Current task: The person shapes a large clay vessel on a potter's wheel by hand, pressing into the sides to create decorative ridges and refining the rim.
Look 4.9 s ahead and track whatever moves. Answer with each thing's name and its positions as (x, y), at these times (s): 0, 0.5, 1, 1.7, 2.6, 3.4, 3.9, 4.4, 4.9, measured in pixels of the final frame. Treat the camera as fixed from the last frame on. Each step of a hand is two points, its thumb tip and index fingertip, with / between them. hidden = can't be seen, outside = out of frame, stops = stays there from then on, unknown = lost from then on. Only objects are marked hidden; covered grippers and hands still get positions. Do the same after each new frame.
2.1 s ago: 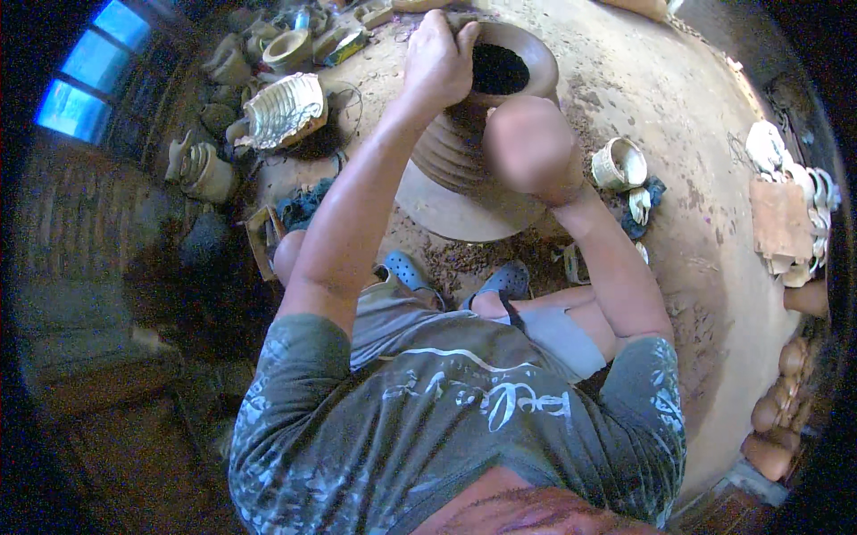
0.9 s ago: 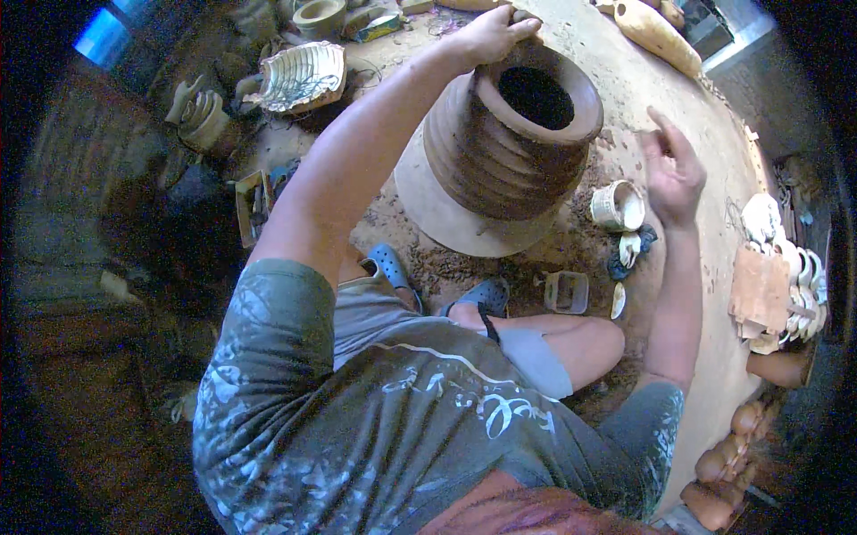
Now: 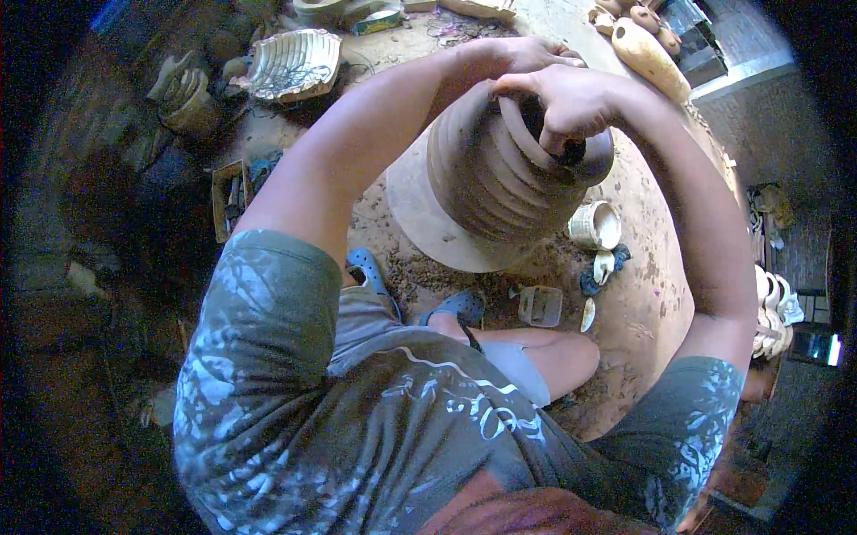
large ridged clay vessel: (512, 154) (514, 158) (513, 154) (509, 152) (522, 151) (523, 161) (529, 160) (542, 162) (532, 162)
round potter's wheel: (471, 195) (473, 198) (490, 205) (507, 220) (521, 221) (507, 217) (494, 217) (505, 222) (485, 209)
small lump of brown clay: (553, 47) (563, 54) (526, 36) (533, 53) (525, 53) (544, 70) (555, 90) (498, 250) (468, 104)
left hand: (579, 63)/(579, 65) (581, 67)/(576, 65) (523, 42)/(522, 35) (544, 69)/(538, 51) (546, 74)/(512, 48) (561, 90)/(532, 58) (573, 111)/(553, 81) (532, 225)/(516, 236) (482, 113)/(471, 100)
right hand: (558, 151)/(495, 88) (599, 221)/(574, 189) (593, 222)/(586, 215) (574, 155)/(565, 145) (508, 168)/(547, 150) (523, 197)/(550, 165) (525, 211)/(528, 201) (532, 258)/(542, 232) (562, 203)/(562, 197)

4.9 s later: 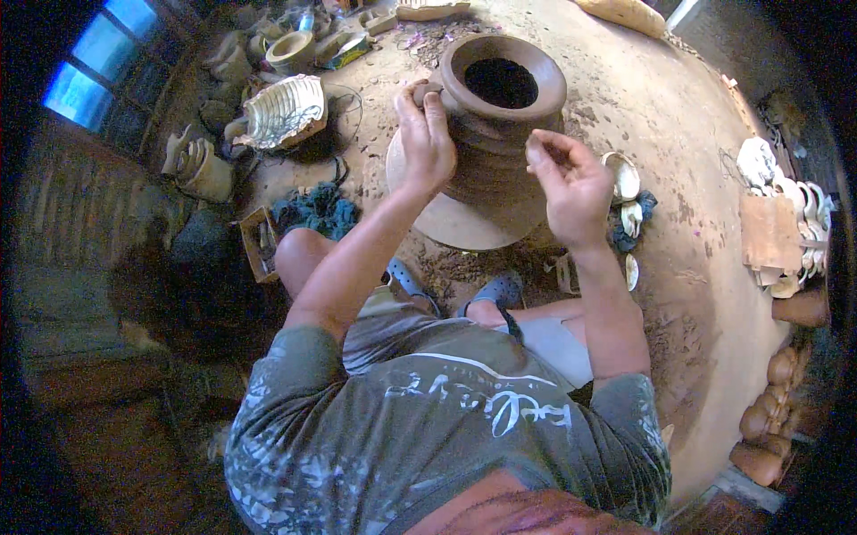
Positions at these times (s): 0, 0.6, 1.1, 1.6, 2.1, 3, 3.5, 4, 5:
large ridged clay vessel: (495, 123) (496, 121) (493, 124) (482, 121) (500, 119) (481, 121) (474, 99) (485, 112) (488, 116)
round potter's wheel: (471, 181) (462, 174) (455, 172) (452, 171) (459, 169) (460, 169) (453, 158) (468, 168) (454, 168)
small lump of brown clay: (424, 94) (429, 89) (436, 88) (423, 68) (432, 97) (440, 40) (460, 163) (411, 104) (442, 99)
left hand: (436, 96)/(429, 90) (432, 91)/(427, 84) (440, 89)/(432, 81) (427, 68)/(424, 66) (434, 96)/(427, 88) (446, 44)/(445, 39) (466, 128)/(490, 162) (424, 101)/(429, 99) (453, 103)/(433, 85)
right hand: (530, 149)/(531, 145) (457, 62)/(466, 69) (460, 63)/(476, 70) (484, 99)/(505, 94) (469, 44)/(491, 52) (492, 110)/(516, 104) (484, 159)/(483, 140) (525, 99)/(523, 90) (458, 50)/(474, 62)

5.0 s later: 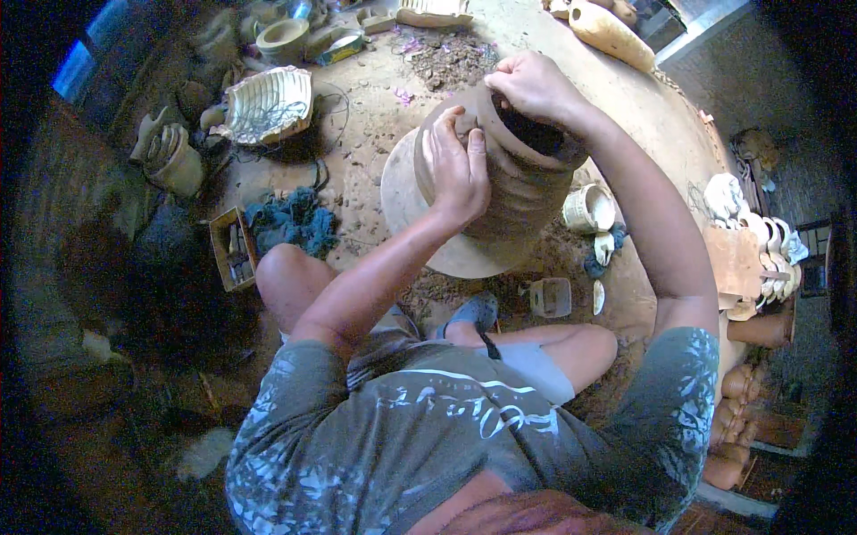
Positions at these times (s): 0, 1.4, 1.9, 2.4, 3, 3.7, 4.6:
round potter's wheel: (466, 201) (467, 202) (470, 203) (488, 204) (479, 206) (468, 201) (476, 201)
small lump of brown clay: (465, 127) (458, 104) (459, 92) (499, 215) (430, 104) (461, 115) (447, 95)
left hand: (477, 134)/(456, 110) (467, 107)/(455, 96) (467, 96)/(455, 83) (512, 188)/(516, 205) (447, 104)/(448, 100) (477, 120)/(457, 106) (459, 103)/(449, 93)
right hand: (489, 79)/(501, 93) (496, 72)/(511, 86) (501, 130)/(524, 130) (533, 219)/(533, 199) (547, 110)/(545, 110) (509, 86)/(509, 85) (523, 91)/(527, 91)

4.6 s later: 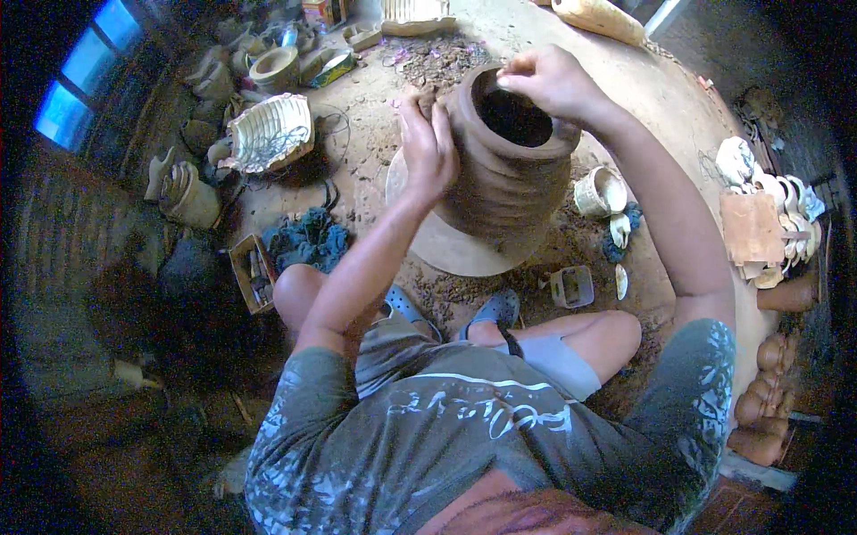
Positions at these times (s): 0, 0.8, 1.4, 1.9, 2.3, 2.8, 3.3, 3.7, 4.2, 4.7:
large ridged clay vessel: (506, 151) (503, 158) (490, 158) (480, 157) (487, 155) (496, 152) stops
small lump of brown clay: (427, 102) (441, 110) (443, 77) (435, 91) (429, 103) (421, 119) (449, 166) (471, 200) (501, 252) (480, 154)
left hand: (440, 108)/(429, 99) (448, 112)/(441, 102) (449, 77)/(453, 72) (456, 84)/(463, 67) (450, 82)/(454, 78) (435, 121)/(425, 119) (462, 175)/(432, 151) (504, 232)/(478, 195) (503, 217)/(514, 260) (476, 136)/(482, 145)
right hand: (498, 85)/(504, 84) (461, 77)/(480, 95) (468, 125)/(490, 125) (473, 110)/(488, 107) (577, 145)/(568, 136) (555, 199)/(537, 147) (493, 174)/(479, 151) (476, 117)/(472, 119) (518, 257)/(513, 231) (578, 239)/(579, 220)

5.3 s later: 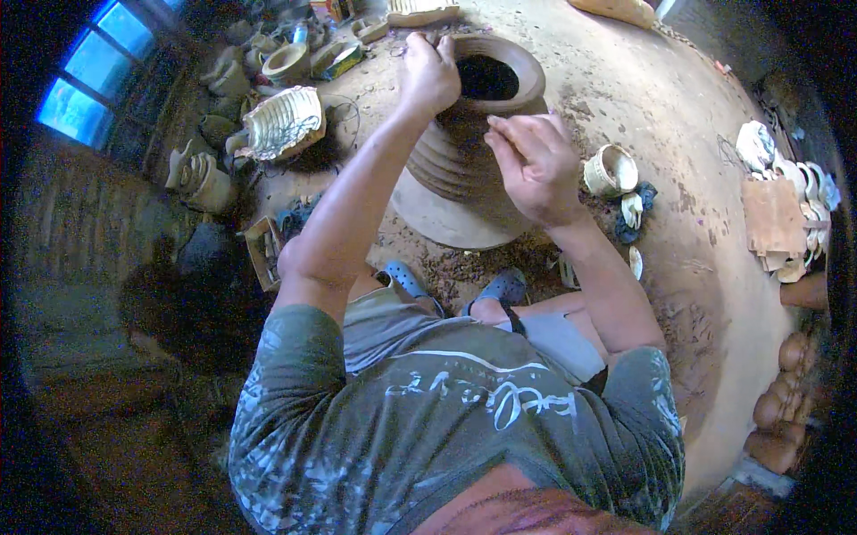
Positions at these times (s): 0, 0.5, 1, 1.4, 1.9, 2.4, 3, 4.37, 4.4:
small lump of brown clay: (433, 43) (443, 32) (446, 25) (416, 38) (414, 70) (419, 77) (419, 110) (402, 58) (400, 57)
left hand: (450, 38)/(422, 39) (456, 34)/(443, 32) (457, 30)/(456, 22) (431, 33)/(426, 36) (422, 57)/(409, 64) (427, 68)/(429, 64) (421, 108)/(415, 97) (410, 56)/(414, 56) (411, 57)/(413, 55)
right hand: (496, 137)/(497, 125) (463, 118)/(466, 112) (531, 123)/(526, 113) (540, 138)/(549, 79) (529, 163)/(553, 90) (484, 185)/(505, 115) (540, 161)/(542, 146) (501, 118)/(503, 109) (506, 119)/(508, 109)

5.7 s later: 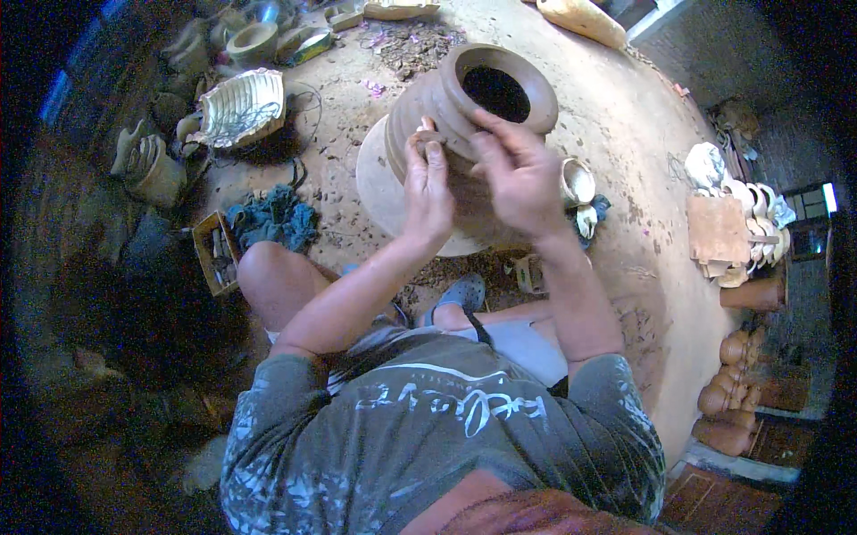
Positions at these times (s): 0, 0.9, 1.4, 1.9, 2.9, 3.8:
large ridged clay vessel: (471, 131) (463, 133) (475, 137) (479, 131) (490, 137) (477, 131)
round potter's wheel: (439, 182) (435, 183) (437, 181) (445, 182) (473, 193) (452, 190)
small lump of brown clay: (427, 139) (442, 160) (425, 113) (406, 86) hidden (451, 35)
left hand: (426, 139)/(427, 124) (456, 159)/(425, 127) (432, 114)/(414, 94) (413, 85)/(415, 81) (513, 192)/(501, 188) (467, 35)/(440, 31)
right hand: (481, 139)/(483, 108) (466, 67)/(469, 73) (456, 80)/(479, 88) (538, 127)/(545, 125) (535, 216)/(541, 198) (485, 147)/(486, 139)

